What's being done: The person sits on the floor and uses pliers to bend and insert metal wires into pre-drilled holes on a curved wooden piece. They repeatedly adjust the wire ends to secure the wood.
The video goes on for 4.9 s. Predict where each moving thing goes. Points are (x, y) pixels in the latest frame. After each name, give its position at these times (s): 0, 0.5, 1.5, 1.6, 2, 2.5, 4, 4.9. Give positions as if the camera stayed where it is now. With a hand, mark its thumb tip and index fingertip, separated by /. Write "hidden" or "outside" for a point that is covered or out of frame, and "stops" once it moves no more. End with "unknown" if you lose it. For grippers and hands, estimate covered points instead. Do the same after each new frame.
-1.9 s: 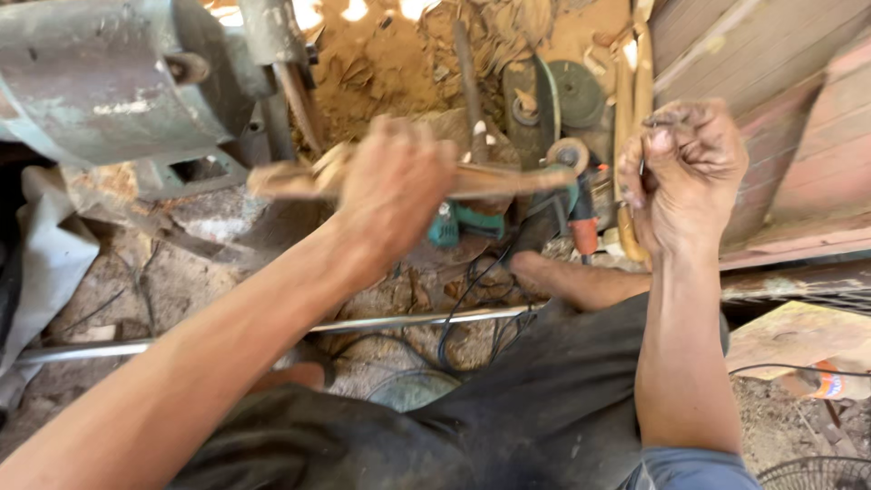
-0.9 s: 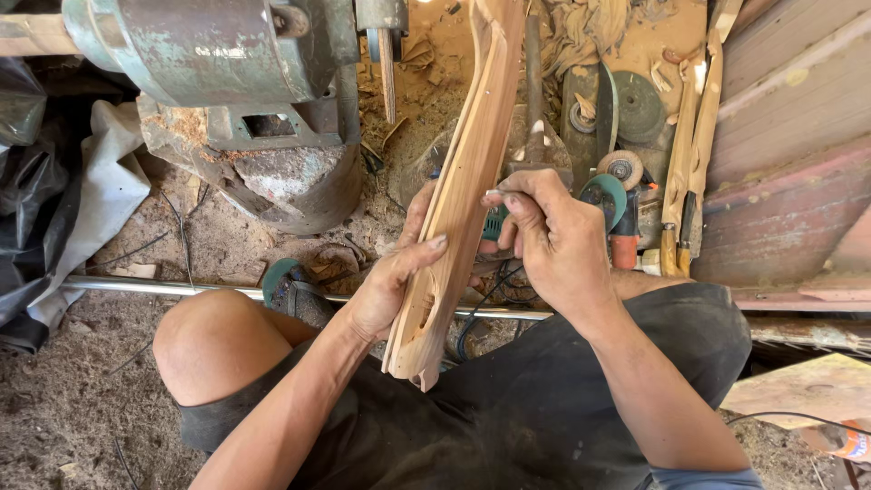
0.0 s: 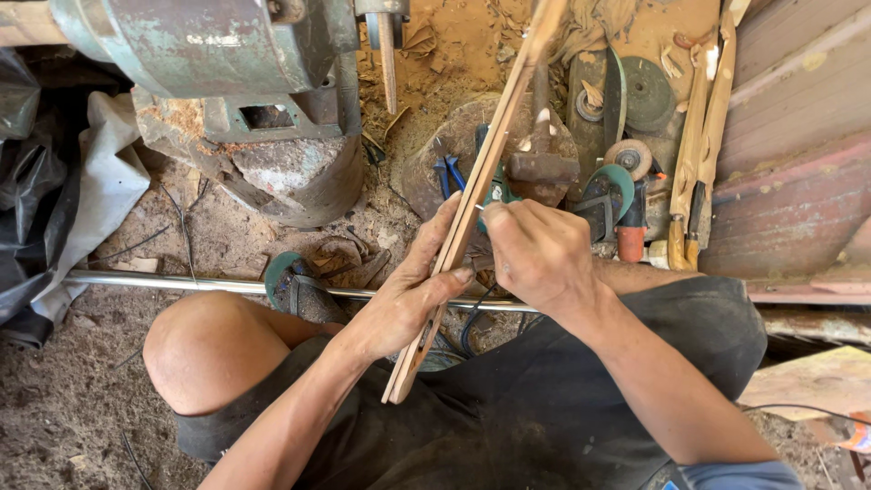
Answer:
curved wooden sheath: (475, 191) (459, 188) (471, 186) (470, 198) (477, 194) (475, 201) (243, 223) (295, 203)
blue-handled pliers: (448, 170) (448, 170) (448, 170) (448, 170) (448, 170) (448, 170) (448, 170) (422, 247)
short metal wire: (480, 207) (471, 213) (470, 225) (469, 237) (473, 237) (477, 237) (314, 215) (340, 190)
left hand: (461, 280)/(457, 198) (451, 267)/(445, 200) (456, 286)/(452, 217) (457, 290)/(453, 226) (462, 295)/(456, 233) (468, 296)/(461, 234) (256, 202)/(271, 195) (290, 194)/(319, 178)
right hand: (496, 217)/(497, 215) (486, 228)/(482, 238) (477, 239)/(481, 249) (477, 238)/(481, 239) (488, 239)/(479, 250) (483, 240)/(481, 231) (441, 131)/(459, 123) (419, 271)/(426, 245)

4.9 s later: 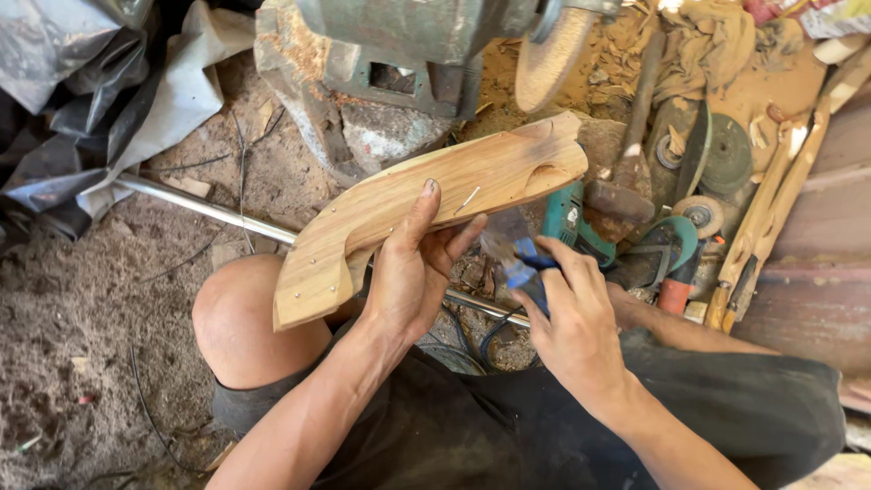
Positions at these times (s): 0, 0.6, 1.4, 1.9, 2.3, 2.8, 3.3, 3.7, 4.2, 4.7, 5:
curved wooden sheath: (422, 197) (464, 189) (469, 191) (480, 180) (454, 186) (461, 203) (463, 190) (465, 174) (486, 190) (431, 160) (521, 167)
blue-handled pliers: (520, 269) (502, 298) (495, 298) (492, 299) (491, 316) (490, 334) hidden hidden hidden (590, 233) (590, 233)
short metal wire: (471, 196) (490, 216) (491, 223) (478, 225) hidden hidden hidden (455, 266) (472, 279) (491, 291) (502, 299)
left hand: (424, 188)/(449, 177) (437, 200)/(478, 193) (448, 215)/(475, 198) (460, 222)/(473, 206) (431, 214)/(477, 204) (440, 196)/(449, 222) (429, 188)/(442, 212) (420, 184)/(436, 206) (451, 197)/(460, 231) (480, 213)/(494, 199) (515, 247)/(520, 214)
right hand: (517, 295)/(536, 272) (533, 307)/(508, 340) (528, 299)/(510, 340) (516, 295)/(476, 319) (504, 316)/(497, 349) (482, 343)/(481, 364) (499, 206)/(504, 189) (480, 269)/(469, 258) (476, 278)/(471, 282) (561, 289)/(560, 285) (551, 298)/(537, 279)

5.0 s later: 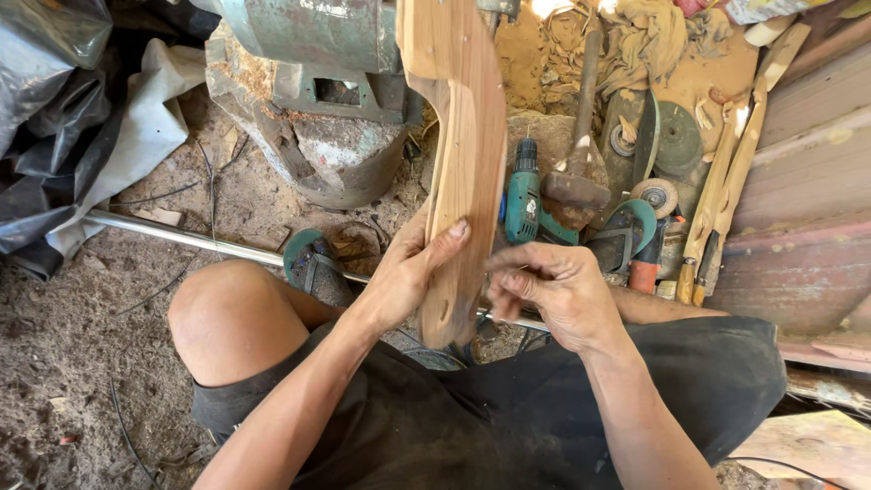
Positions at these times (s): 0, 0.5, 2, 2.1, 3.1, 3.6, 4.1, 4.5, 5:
curved wooden sheath: (467, 157) (469, 204) (488, 207) (488, 209) (476, 201) (476, 203) (479, 220) (473, 248) (432, 267)
short metal wire: (460, 283) (479, 294) (472, 290) (474, 292) hidden hidden (468, 307) (453, 288) (437, 269)
left hand: (464, 231)/(473, 203) (458, 228)/(478, 204) (464, 221)/(478, 194) (462, 223)/(476, 197) (464, 224)/(450, 186) (458, 227)/(457, 198) (459, 236)/(463, 213) (460, 239)/(485, 247) (424, 226)/(467, 252)
right hand: (506, 279)/(492, 263) (491, 300)/(486, 292) (484, 297)/(484, 300) (484, 295)/(483, 302) (485, 293)/(486, 307) (490, 295)/(492, 288) (482, 307)/(478, 294) (532, 231)/(525, 237) (572, 192)/(565, 172)

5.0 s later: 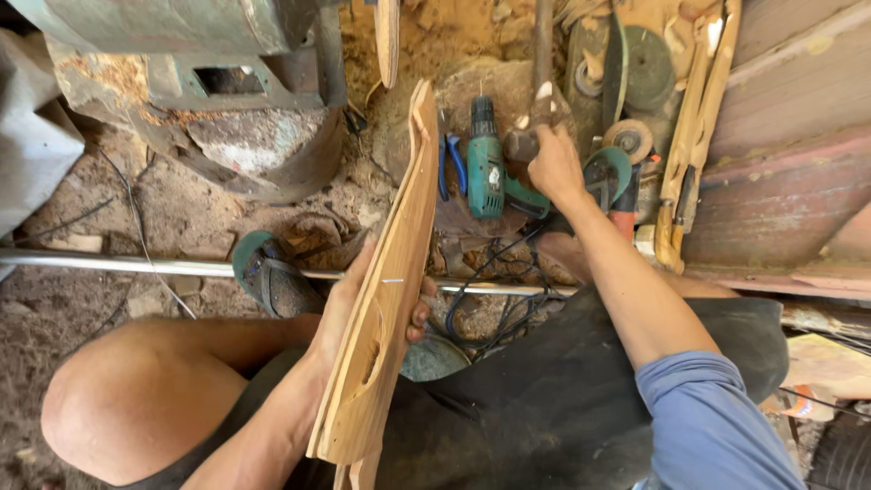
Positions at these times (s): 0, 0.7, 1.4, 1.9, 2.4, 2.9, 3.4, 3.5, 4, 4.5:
curved wooden sheath: (388, 279) (381, 265) (401, 290) (403, 295) (403, 299) (409, 300) (414, 306) (420, 292) (408, 300) (404, 304)
blue-handled pliers: (450, 157) (442, 154) (479, 379) (417, 399) (364, 428) (380, 414) (425, 385) (468, 325) (430, 380) (451, 364)
short metal wire: (393, 280) (382, 254) hidden hidden (408, 270) (412, 265) (423, 274) (442, 268) (422, 275) (411, 275)
left hand: (370, 234)/(425, 254) (356, 219)/(411, 232) (368, 232)/(438, 239) (374, 232)/(430, 248) (377, 238)/(424, 238) (377, 241)/(433, 245) (374, 231)/(440, 262) (392, 239)/(420, 239) (374, 229)/(431, 262) (376, 236)/(423, 277)
right hand: (541, 152)/(531, 129) (453, 180)/(464, 149) (492, 331)/(515, 272) (465, 334)/(471, 276) (444, 316)/(459, 269) (453, 311)/(466, 263) (480, 290)/(481, 257) (516, 266)/(492, 260) (478, 326)/(493, 274) (478, 322)/(489, 276)

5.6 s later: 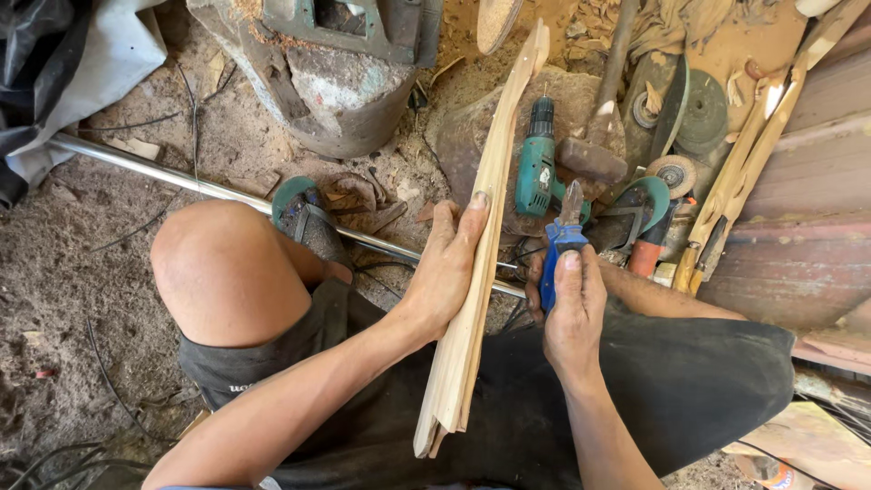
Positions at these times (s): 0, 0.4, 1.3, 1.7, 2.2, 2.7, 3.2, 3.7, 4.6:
curved wooden sheath: (482, 238) (464, 243) (454, 253) (396, 279) (342, 269) (346, 251) (349, 251) (338, 251) (435, 231)
blue-handled pliers: (563, 242) (560, 259) (494, 267) (455, 282) (399, 286) (382, 278) (383, 285) (385, 291) (506, 153)
short metal wire: (505, 264) (477, 246) (462, 238) (417, 259) hidden hidden hidden hidden hidden
left hand: (476, 197)/(475, 209) (452, 196)/(486, 234) (444, 187)/(493, 224) (400, 201)/(449, 217) (332, 303)/(340, 252) (303, 290)/(331, 255) (311, 289)/(334, 261) (320, 337)/(332, 321) (413, 271)/(416, 265)
right hand: (571, 254)/(548, 243) (540, 289)/(564, 266) (515, 306)/(514, 276) (476, 314)/(478, 295) (436, 311)/(427, 299) (425, 298)/(416, 285) (419, 304)/(400, 253) (392, 317)/(390, 250) (485, 177)/(498, 142)

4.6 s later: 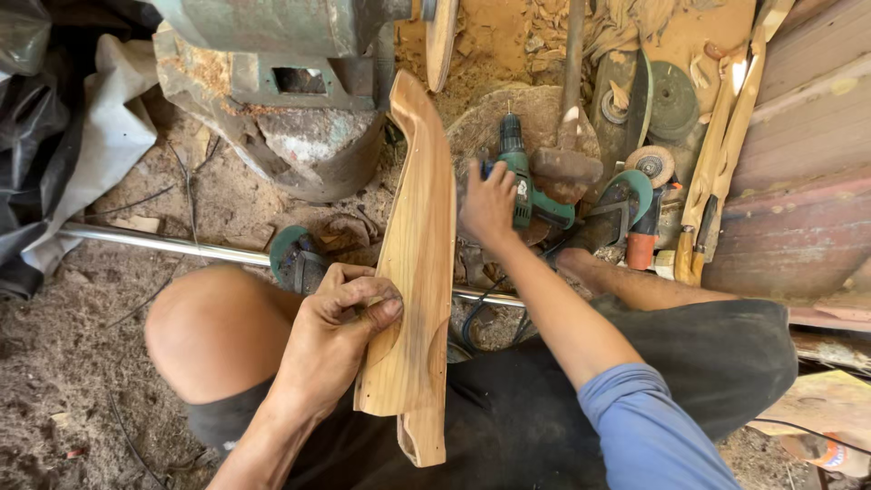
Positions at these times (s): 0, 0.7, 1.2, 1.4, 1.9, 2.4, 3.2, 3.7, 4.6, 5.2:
curved wooden sheath: (415, 265) (470, 283) (549, 239) (566, 221) (565, 228) (556, 231) (528, 220) (519, 205) (509, 209) (506, 178)
short metal wire: hidden hidden (536, 189) (577, 202) (597, 181) (580, 181) hidden hidden hidden hidden
small dark hammer: hidden hidden hidden hidden hidden hidden hidden hidden (548, 327) (599, 240)
left hand: (397, 308)/(400, 301) (443, 290)/(456, 278) (530, 190)/(539, 180) (571, 208)/(575, 197) (591, 185)/(594, 176) (568, 186)/(576, 174) (551, 193)/(529, 167) (547, 165)/(528, 138) (531, 170)/(513, 150) (524, 138)/(507, 129)
right hand: (471, 195)/(478, 159) (503, 308)/(471, 237) (528, 247)/(549, 226) (552, 262)/(564, 214) (539, 266)/(558, 207) (525, 271)/(551, 212) (535, 289)/(526, 224) (538, 341)/(543, 332) (549, 330)/(555, 319) (599, 211)/(593, 204)

